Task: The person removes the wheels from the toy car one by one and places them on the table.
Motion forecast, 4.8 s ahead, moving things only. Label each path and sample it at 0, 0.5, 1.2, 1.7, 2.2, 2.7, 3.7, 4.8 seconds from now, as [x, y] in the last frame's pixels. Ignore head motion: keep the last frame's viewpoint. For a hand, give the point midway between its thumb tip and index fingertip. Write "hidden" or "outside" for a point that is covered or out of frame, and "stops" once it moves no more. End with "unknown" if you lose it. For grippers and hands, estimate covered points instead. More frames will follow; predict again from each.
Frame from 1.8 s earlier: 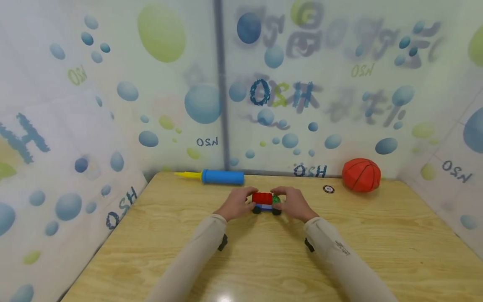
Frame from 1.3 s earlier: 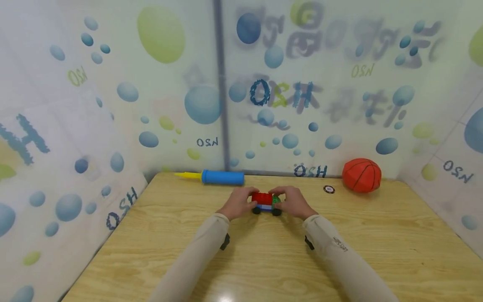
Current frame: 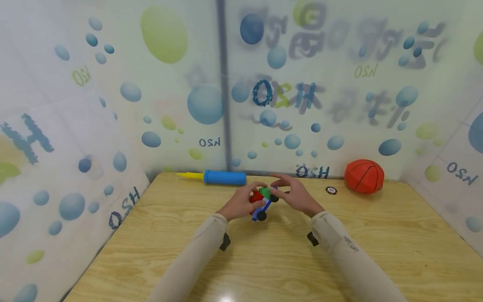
toy block car: [263, 201] [261, 197] [259, 198] [259, 199] [261, 198] [262, 201] [257, 197] [255, 194]
black toy wheel: [273, 197] [270, 191] [269, 191] [268, 190] [272, 189] [274, 190] [280, 199] [290, 202]
black toy wheel: [261, 216] [260, 211] [261, 213] [261, 213] [263, 209] [266, 213] [258, 207] [257, 204]
left hand: [263, 195] [260, 189] [263, 189] [262, 188] [262, 187] [265, 191] [257, 187] [255, 183]
right hand: [267, 182] [271, 184] [265, 188] [264, 189] [268, 186] [266, 191] [274, 201] [284, 204]

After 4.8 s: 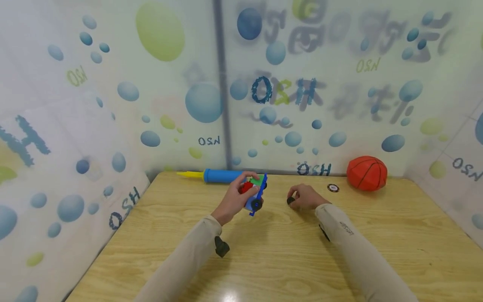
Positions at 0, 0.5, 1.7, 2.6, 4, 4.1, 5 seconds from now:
black toy wheel: [257, 204] [256, 202] [257, 200] [261, 199] [262, 200] [265, 198] [299, 194]
right hand: [285, 203] [286, 199] [268, 195] [253, 201] [253, 204] [256, 200] [293, 196]

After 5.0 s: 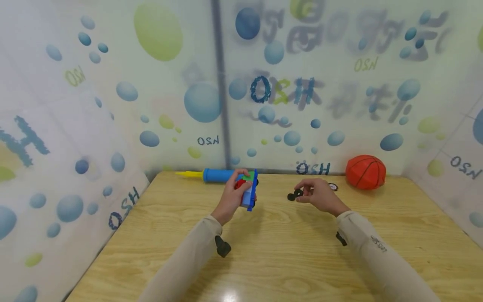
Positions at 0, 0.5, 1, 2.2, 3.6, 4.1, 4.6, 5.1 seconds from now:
toy block car: [248, 190] [247, 189] [249, 190] [249, 189] [258, 186] [258, 185] [259, 184] [261, 195]
black toy wheel: [254, 203] [254, 203] [255, 203] [255, 203] hidden hidden hidden [272, 202]
black toy wheel: [257, 182] [257, 182] [259, 182] [258, 182] hidden hidden hidden [250, 208]
left hand: [246, 178] [246, 178] [247, 178] [247, 177] [249, 174] [251, 173] [250, 175] [254, 188]
right hand: [292, 196] [299, 198] [297, 199] [289, 194] [252, 197] [248, 200] [255, 189] [262, 187]

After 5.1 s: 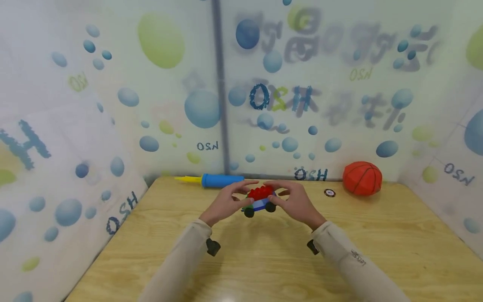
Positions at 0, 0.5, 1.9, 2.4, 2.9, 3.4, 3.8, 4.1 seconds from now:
toy block car: [260, 200] [259, 210] [260, 209] [260, 213] [260, 208] [249, 204] stops
black toy wheel: [270, 206] [274, 212] [272, 200] [274, 206] [275, 205] [296, 206] [307, 205] [309, 202]
black toy wheel: [249, 212] [252, 228] [261, 224] [261, 229] [260, 223] [251, 217] stops
left hand: [253, 192] [265, 201] [263, 196] [265, 202] [262, 195] [250, 188] stops
right hand: [261, 191] [260, 195] [263, 199] [266, 209] [266, 209] [289, 209] [300, 207] [303, 205]

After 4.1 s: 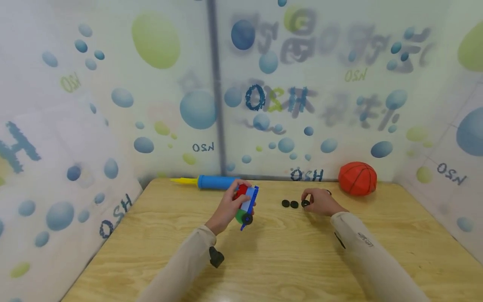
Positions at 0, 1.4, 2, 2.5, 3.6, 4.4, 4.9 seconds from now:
toy block car: [245, 205] [247, 204] [250, 204] [250, 203] [254, 201] stops
black toy wheel: [247, 219] [249, 217] [252, 217] [253, 217] [259, 215] stops
left hand: [246, 189] [247, 188] [248, 188] [249, 188] [254, 186] [256, 189] [257, 191]
right hand: [299, 205] [296, 203] [289, 200] [274, 204] [250, 216] [249, 218] [250, 220]

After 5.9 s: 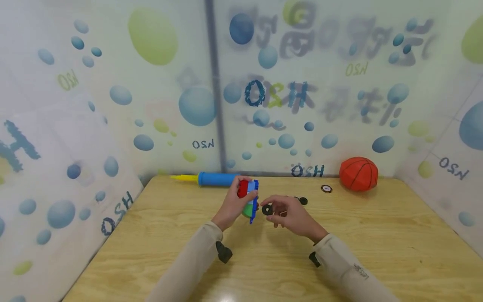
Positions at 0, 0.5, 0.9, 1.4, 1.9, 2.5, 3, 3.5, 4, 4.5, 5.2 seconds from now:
toy block car: [249, 200] [248, 201] [247, 203] [247, 205] [248, 207] [250, 209] [249, 210] [249, 210] [249, 211] [251, 212] [253, 214]
black toy wheel: [267, 210] [280, 211] [290, 209] [302, 207] [310, 206] [314, 204] [312, 201] [311, 201] [312, 201] [312, 201] hidden
left hand: [249, 185] [248, 187] [248, 189] [249, 191] [251, 194] [252, 196] [252, 197] [252, 197] [252, 198] [254, 199] [257, 196]
right hand: [259, 213] [272, 213] [283, 212] [296, 210] [304, 209] [308, 206] [308, 205] [307, 203] [309, 204] [303, 202] [277, 202]

